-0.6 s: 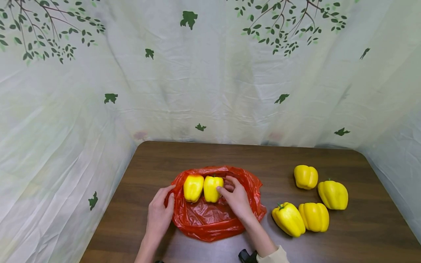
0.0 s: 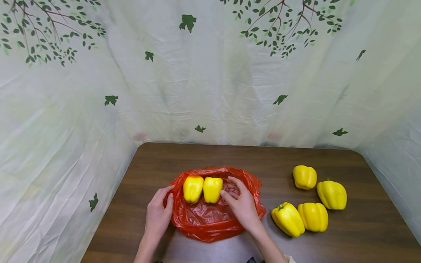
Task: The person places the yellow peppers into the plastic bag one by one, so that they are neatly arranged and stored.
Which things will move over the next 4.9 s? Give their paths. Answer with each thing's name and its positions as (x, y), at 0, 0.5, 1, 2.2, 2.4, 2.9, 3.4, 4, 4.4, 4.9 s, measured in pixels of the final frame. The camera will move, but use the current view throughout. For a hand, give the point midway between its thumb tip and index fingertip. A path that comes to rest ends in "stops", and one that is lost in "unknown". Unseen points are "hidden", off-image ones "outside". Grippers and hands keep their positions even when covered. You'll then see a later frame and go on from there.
right hand: (215, 184) (221, 189) (233, 195) (261, 204) (265, 206) (273, 209) (278, 209) stops

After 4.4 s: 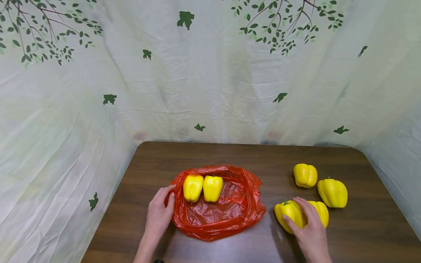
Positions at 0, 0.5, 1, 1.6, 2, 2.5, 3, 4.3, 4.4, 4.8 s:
yellow bell pepper: (288, 216) (287, 218) (286, 219) (284, 220) (282, 221) (278, 225) (277, 227) (272, 215) (271, 215) (264, 212)
right hand: (278, 206) (278, 205) (276, 207) (273, 209) (275, 208) (270, 211) (270, 212) (271, 201) (270, 201) (263, 200)

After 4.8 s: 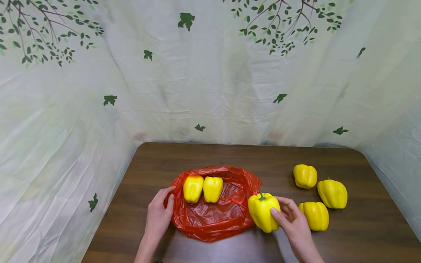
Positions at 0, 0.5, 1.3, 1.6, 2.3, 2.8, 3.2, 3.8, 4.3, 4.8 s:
yellow bell pepper: (264, 212) (256, 210) (245, 203) (241, 199) (235, 191) (234, 190) stops
right hand: (263, 201) (255, 199) (244, 192) (240, 189) (233, 183) (229, 182) (231, 181) (228, 178) stops

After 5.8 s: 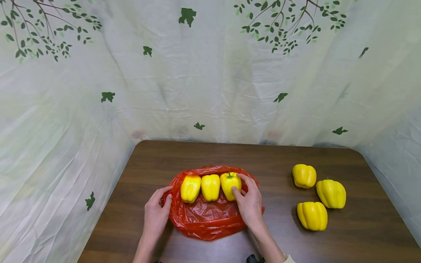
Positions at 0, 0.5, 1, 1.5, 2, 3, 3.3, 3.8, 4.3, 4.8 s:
right hand: (226, 181) (224, 182) (224, 182) (224, 184) (229, 188) (250, 195) (260, 198) (276, 199) (290, 203) (300, 204)

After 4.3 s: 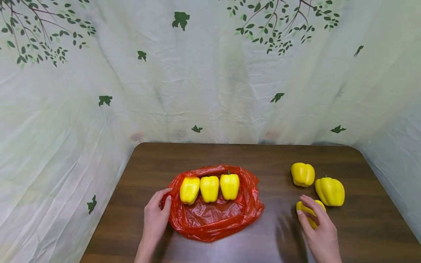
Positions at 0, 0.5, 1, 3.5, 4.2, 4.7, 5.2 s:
yellow bell pepper: (310, 213) (310, 213) (310, 214) (306, 214) (296, 211) (290, 207) (285, 206)
right hand: (289, 202) (299, 203) (305, 205) (305, 206) (295, 205) (290, 202) (284, 198)

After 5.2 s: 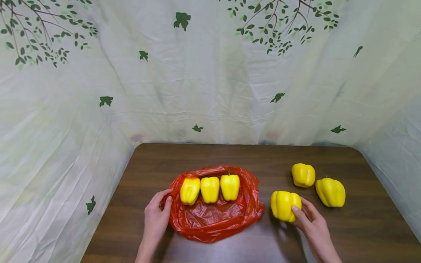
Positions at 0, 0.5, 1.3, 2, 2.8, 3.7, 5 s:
yellow bell pepper: (285, 206) (279, 204) (259, 206) (240, 203) (224, 202) (210, 205) (196, 213)
right hand: (285, 198) (278, 196) (257, 197) (239, 194) (222, 194) (206, 197) (190, 205)

